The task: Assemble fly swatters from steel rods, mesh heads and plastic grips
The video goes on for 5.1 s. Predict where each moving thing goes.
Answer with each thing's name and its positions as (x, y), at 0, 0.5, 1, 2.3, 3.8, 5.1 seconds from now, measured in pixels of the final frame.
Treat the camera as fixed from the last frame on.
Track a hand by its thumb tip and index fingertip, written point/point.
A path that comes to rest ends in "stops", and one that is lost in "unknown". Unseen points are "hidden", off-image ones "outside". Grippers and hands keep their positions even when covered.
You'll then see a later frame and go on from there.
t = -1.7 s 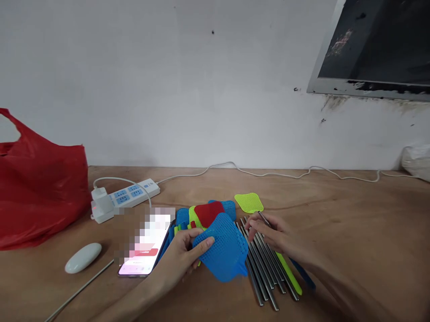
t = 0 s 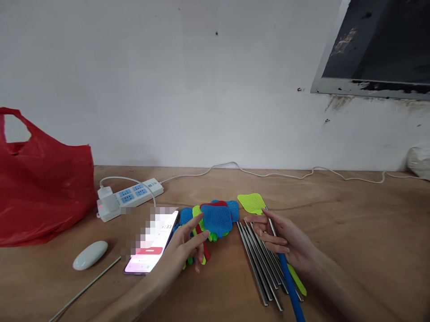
blue plastic grip: (291, 288) (257, 262) (222, 252) (220, 263) (226, 271) (206, 237)
steel rod: (277, 241) (266, 239) (238, 237) (242, 239) (261, 227) (255, 243)
left hand: (211, 229)/(202, 214) (215, 233)/(218, 237) (228, 255)/(222, 260) (229, 262)/(222, 275) (232, 280)/(220, 282) (203, 229)/(204, 217)
right hand: (259, 212)/(251, 221) (268, 204)/(260, 218) (249, 224)/(243, 226) (251, 223)/(250, 228) (272, 206)/(269, 213) (256, 215)/(257, 226)

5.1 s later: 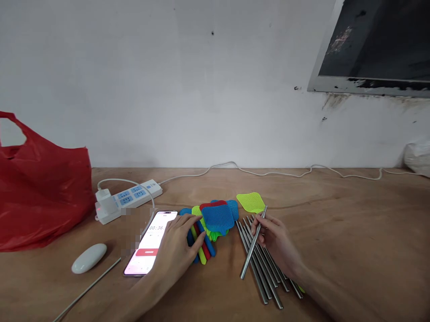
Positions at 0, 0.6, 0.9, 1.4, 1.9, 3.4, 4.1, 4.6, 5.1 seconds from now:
steel rod: (254, 242) (241, 239) (229, 240) (228, 247) (232, 266) (224, 272) (222, 260) (228, 266) (243, 262)
left hand: (203, 229)/(203, 217) (216, 245)/(217, 247) (219, 252)/(212, 264) (215, 253)/(209, 264) (212, 270)/(203, 293) (219, 274)/(212, 292) (200, 265)/(195, 281) (217, 272)/(213, 287) (223, 275)/(213, 293)
right hand: (255, 214)/(256, 225) (257, 214)/(252, 223) (246, 227)/(244, 231) (241, 246)/(248, 260) (256, 262)/(264, 273) (257, 267)/(262, 283) (273, 249)/(269, 257) (252, 262)/(260, 282) (249, 220)/(252, 235)

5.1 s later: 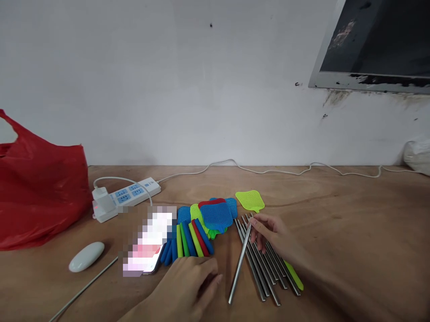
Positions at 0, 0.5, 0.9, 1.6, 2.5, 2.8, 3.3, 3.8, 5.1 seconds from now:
steel rod: (241, 261) (248, 270) stops
lime green mesh swatter head: (250, 200) (250, 200) (250, 200) (250, 200) (231, 197) (218, 225) (219, 235) (217, 234) (226, 220)
lime green plastic grip: (293, 274) (293, 274) (293, 274) (293, 274) (296, 244) (297, 235) (300, 244) (299, 245) (296, 239)
steel rod: (268, 230) (268, 230) (268, 230) (268, 230) (263, 217) (257, 231) (259, 240) (256, 240) (261, 246)
left hand: (221, 274)/(211, 292) (223, 273)/(223, 283) (222, 281)/(238, 279) (217, 272)/(226, 280) (205, 240)/(212, 234) (205, 229)/(203, 225) (215, 239)/(222, 242) (213, 237)/(214, 247) (211, 244)/(215, 219)
right hand: (248, 219)/(251, 234) (256, 212)/(249, 215) (255, 219)/(249, 224) (268, 223)/(266, 221) (266, 223)/(254, 215) (254, 234)/(242, 226) (253, 242)/(244, 243) (250, 240)/(252, 249) (261, 239)/(240, 224)

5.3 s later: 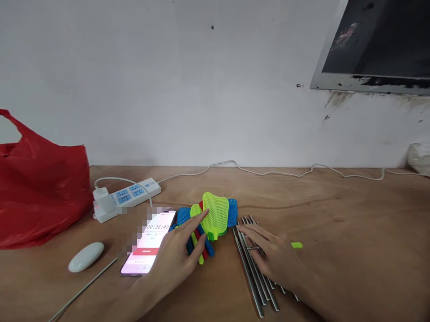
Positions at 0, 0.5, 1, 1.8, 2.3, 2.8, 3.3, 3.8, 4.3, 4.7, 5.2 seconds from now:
lime green mesh swatter head: (216, 214) (207, 215) (215, 217) stops
lime green plastic grip: (294, 245) (300, 236) (273, 232) (220, 254) (220, 258) (218, 261) (222, 264) (224, 263) (220, 258) (200, 238) (196, 245)
steel rod: (257, 249) (266, 244) (320, 248) (252, 235) (251, 238) (250, 239) (254, 239) (253, 237) (270, 234) (266, 241) (264, 248)
left hand: (203, 234)/(210, 209) (192, 234)/(198, 214) (196, 237)/(204, 221) (220, 260)/(220, 256) (220, 263)/(219, 268) (220, 266)/(214, 277) (222, 270)/(216, 280) (223, 266)/(212, 286) (221, 268)/(216, 277) (202, 241)/(203, 216) (196, 235)/(196, 226)
right hand: (255, 243)/(237, 229) (258, 234)/(252, 239) (332, 243)/(294, 245) (257, 223)/(252, 237) (258, 222)/(250, 238) (254, 224)/(249, 241) (257, 222)/(251, 240) (258, 224)/(249, 238) (279, 208)/(275, 221) (270, 210)/(268, 225) (264, 214)/(263, 231)

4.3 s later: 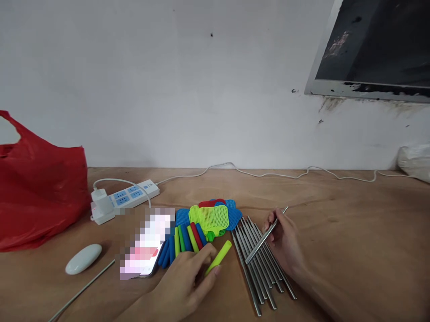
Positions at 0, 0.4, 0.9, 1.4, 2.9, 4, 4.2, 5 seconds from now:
lime green plastic grip: (218, 258) (198, 238) (194, 246) (188, 236) stops
steel rod: (267, 234) (263, 241) (261, 247) (242, 240) (271, 248) hidden hidden hidden
left hand: (219, 268)/(214, 276) (200, 241)/(201, 217) (194, 236)/(194, 227) (215, 259)/(212, 268) (216, 270)/(205, 285) (213, 265)/(203, 281) (214, 265)/(203, 279) (210, 255)/(202, 270)
right hand: (275, 208)/(272, 221) (266, 211)/(264, 225) (261, 214)/(260, 231) (257, 218)/(244, 232) (259, 224)/(263, 229) (241, 258)/(247, 258) (240, 265)/(247, 263) (248, 271)/(254, 274)

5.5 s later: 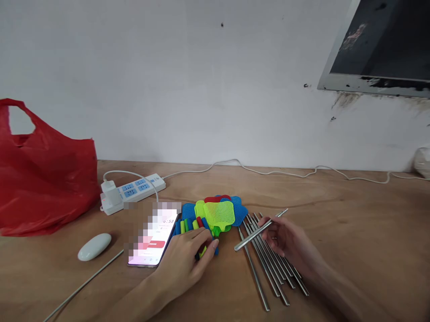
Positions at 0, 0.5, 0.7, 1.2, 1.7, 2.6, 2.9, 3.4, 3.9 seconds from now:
lime green plastic grip: (196, 225) (196, 225) (196, 225) (196, 225) (196, 225) (217, 254) (214, 255) (216, 257) (219, 254)
steel rod: (261, 229) (258, 241) (267, 237) (264, 241) (265, 240) (268, 220) (264, 228) (252, 240) (249, 239)
left hand: (214, 241)/(209, 255) (205, 234)/(206, 229) (207, 235)/(201, 221) (212, 237)/(197, 223) (218, 268)/(196, 233) (222, 258)/(226, 258) (223, 256)/(225, 264) (225, 259)/(228, 267) (225, 259)/(227, 259)
right hand: (269, 216)/(261, 228) (262, 221)/(258, 239) (267, 218)/(264, 237) (267, 218)/(263, 238) (267, 217)/(263, 236) (280, 209)/(277, 216) (275, 212)/(271, 222) (256, 235)/(249, 240) (261, 228)/(254, 234)

